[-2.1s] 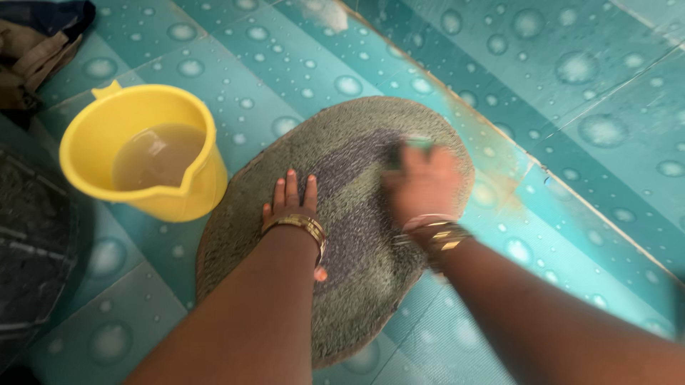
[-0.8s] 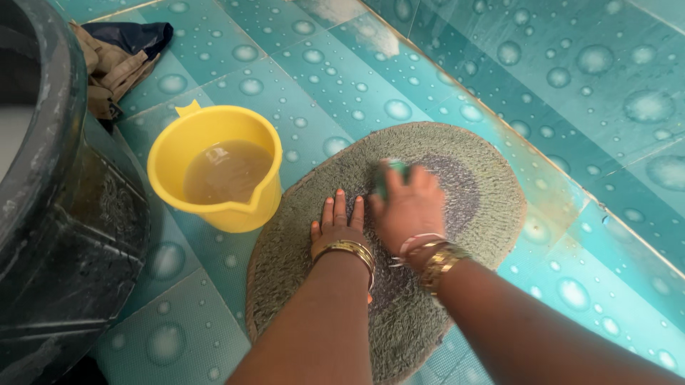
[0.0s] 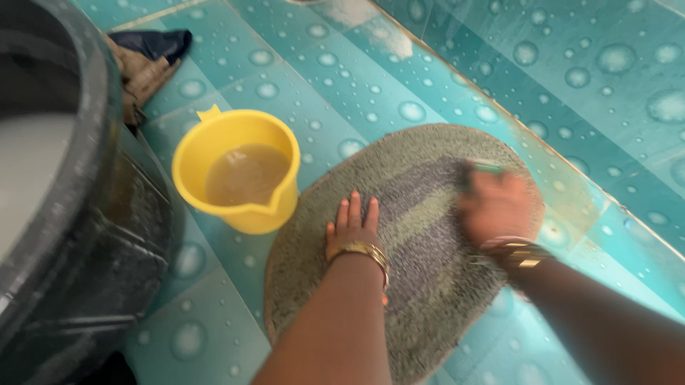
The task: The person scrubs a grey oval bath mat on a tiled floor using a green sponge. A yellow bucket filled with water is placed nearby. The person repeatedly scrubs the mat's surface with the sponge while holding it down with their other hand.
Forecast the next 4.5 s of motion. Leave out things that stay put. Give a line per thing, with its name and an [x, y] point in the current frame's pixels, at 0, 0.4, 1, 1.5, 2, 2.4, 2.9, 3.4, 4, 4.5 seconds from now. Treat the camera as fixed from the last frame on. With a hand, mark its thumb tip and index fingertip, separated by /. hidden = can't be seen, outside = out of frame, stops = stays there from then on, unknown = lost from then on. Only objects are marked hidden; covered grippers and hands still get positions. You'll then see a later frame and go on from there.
green scrub brush: [484, 179] [400, 167] [462, 179] [487, 165] [434, 156] [466, 167] [535, 167] [471, 162] [480, 167] [507, 191]
grey oval bath mat: [401, 248] [394, 248] [399, 251] [395, 235] [403, 248] [437, 262] [499, 262] [467, 243] [435, 246] [438, 254]
left hand: [378, 300]/[373, 199] [370, 288]/[367, 198] [377, 279]/[366, 200] [456, 296]/[414, 197] [451, 341]/[424, 243] [441, 328]/[468, 260] [448, 282]/[379, 200] [399, 243]/[363, 155] [401, 268]/[342, 184] [257, 115]/[250, 113]
right hand: [458, 199]/[466, 167] [397, 193]/[406, 160] [448, 191]/[466, 157] [454, 192]/[465, 150] [387, 200]/[402, 135] [426, 198]/[449, 153] [480, 185]/[531, 162] [429, 193]/[457, 158] [434, 191]/[465, 157] [479, 130]/[477, 136]

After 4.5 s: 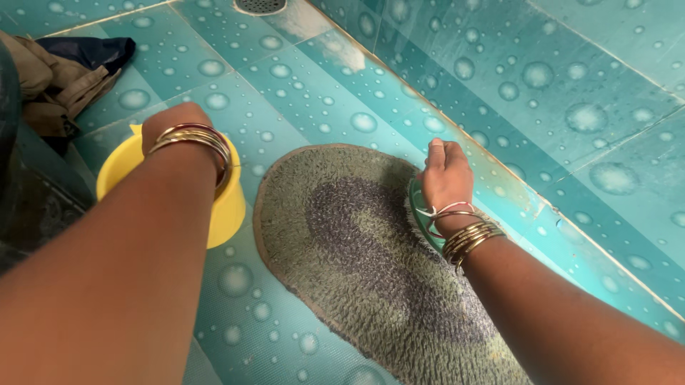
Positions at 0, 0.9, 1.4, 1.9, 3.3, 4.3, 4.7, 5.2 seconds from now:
green scrub brush: [427, 214] [427, 214] [427, 214] [420, 194] [398, 177] [479, 182] [347, 203] [329, 204]
grey oval bath mat: [387, 265] [387, 265] [401, 265] [398, 274] [412, 266] [408, 262] [419, 263] [417, 263]
left hand: [209, 124]/[202, 122] [332, 161]/[332, 179] [332, 233]/[290, 193] [322, 266]/[302, 190] [339, 286]/[293, 195] stops
right hand: [435, 140]/[436, 145] [338, 174]/[314, 183] [364, 221]/[386, 181] [396, 211]/[400, 161] [387, 200]/[400, 161] [444, 193]/[465, 156] [345, 235]/[346, 189] [341, 230]/[341, 185]

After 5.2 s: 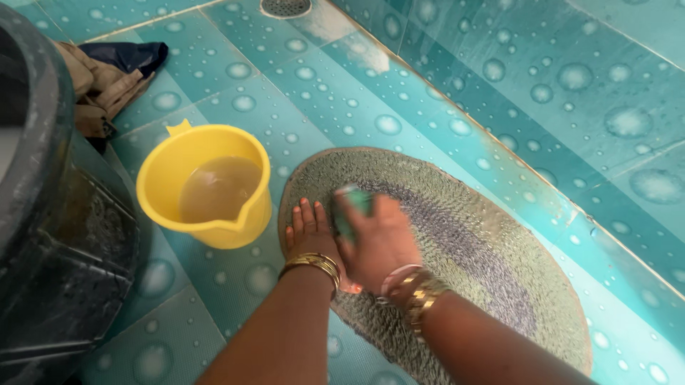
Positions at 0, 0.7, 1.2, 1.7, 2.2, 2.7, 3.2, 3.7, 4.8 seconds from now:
green scrub brush: [352, 211] [362, 213] [359, 212] [412, 182] [411, 178] [418, 196] [388, 189] [459, 195] [486, 198]
grey oval bath mat: [432, 269] [429, 277] [432, 275] [428, 276] [410, 265] [400, 272] [410, 275] stops
left hand: [358, 291]/[312, 201] [354, 293]/[313, 202] [357, 294]/[313, 204] [359, 290]/[313, 208] [445, 312]/[378, 225] [364, 315]/[383, 213] [373, 308]/[329, 205] [373, 315]/[330, 210] [374, 317]/[331, 210]
right hand: [357, 236]/[357, 192] [360, 234]/[364, 195] [364, 235]/[366, 192] [404, 206]/[414, 165] [395, 201]/[403, 155] [399, 215]/[411, 173] [374, 213]/[388, 172] [431, 207]/[450, 174] [453, 207]/[472, 173]

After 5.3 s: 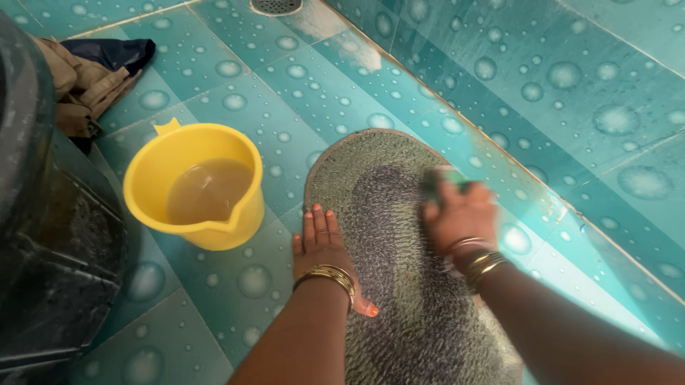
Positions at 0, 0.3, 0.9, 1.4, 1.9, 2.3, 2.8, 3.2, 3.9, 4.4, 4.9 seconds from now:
green scrub brush: [444, 186] [368, 178] [375, 167] [431, 163] [451, 174] [354, 183] [388, 169] [423, 186] [415, 173] [442, 165] [436, 170]
left hand: [371, 317]/[325, 210] [370, 317]/[326, 211] [369, 312]/[327, 208] [358, 291]/[328, 205] [371, 317]/[327, 208] [369, 318]/[328, 209] [366, 314]/[337, 203] [376, 289]/[342, 185] [330, 273]/[304, 172] [333, 279]/[295, 172] [335, 280]/[294, 176]
right hand: [420, 204]/[431, 169] [362, 198]/[373, 155] [368, 188]/[377, 151] [401, 179]/[424, 149] [430, 190]/[443, 155] [353, 203]/[356, 164] [382, 187]/[394, 148] [399, 199]/[420, 168] [394, 197]/[393, 158] [423, 184]/[429, 149] [415, 192]/[420, 157]

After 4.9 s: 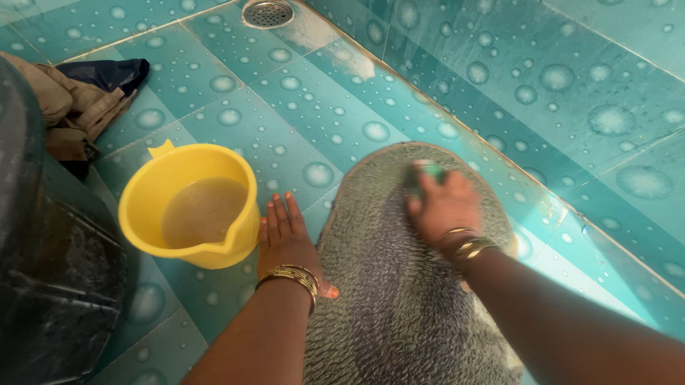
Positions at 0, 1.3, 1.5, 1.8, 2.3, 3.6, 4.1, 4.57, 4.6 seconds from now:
green scrub brush: [428, 180] [427, 180] [418, 179] [401, 183] [366, 201] [470, 193] [423, 169] [368, 204] [381, 199]
grey oval bath mat: [413, 282] [420, 288] [425, 292] [423, 290] [426, 294] [412, 289] [395, 291] [389, 292] [386, 291]
left hand: [333, 295]/[287, 193] [336, 306]/[325, 233] [344, 309]/[331, 226] [346, 304]/[333, 224] [341, 294]/[332, 225] [387, 320]/[392, 213] [387, 322]/[336, 222] [362, 344]/[325, 228] [362, 344]/[325, 227]
right hand: [409, 203]/[413, 167] [404, 203]/[408, 167] [394, 202]/[406, 167] [395, 211]/[392, 175] [364, 219]/[366, 182] [447, 207]/[474, 174] [401, 183]/[422, 144] [358, 230]/[362, 189] [371, 224]/[377, 184]

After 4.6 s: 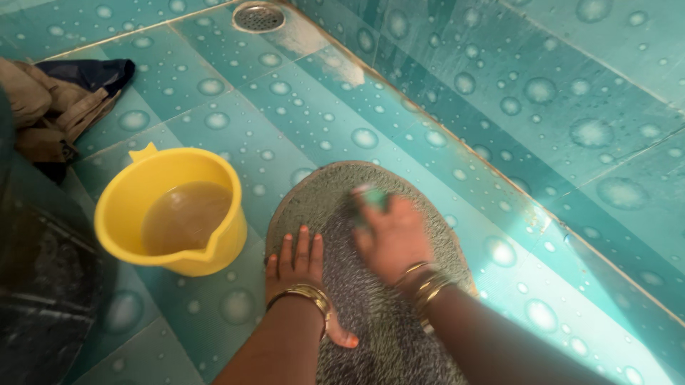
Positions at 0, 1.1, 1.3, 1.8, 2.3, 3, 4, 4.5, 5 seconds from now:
green scrub brush: [370, 206] [354, 224] [449, 213] [404, 199] [340, 206] [337, 203] [446, 210] [439, 223] [415, 213]
left hand: [350, 350]/[314, 234] [350, 351]/[315, 235] [349, 350]/[313, 235] [349, 347]/[312, 234] [347, 344]/[314, 231] [349, 345]/[316, 234] [350, 340]/[317, 233] [348, 344]/[313, 234] [424, 322]/[358, 234]
right hand: [360, 231]/[366, 192] [345, 244]/[353, 204] [417, 221]/[434, 189] [382, 214]/[391, 181] [336, 224]/[341, 184] [331, 225]/[333, 184] [419, 222]/[439, 188] [414, 236]/[427, 198] [402, 228]/[412, 190]

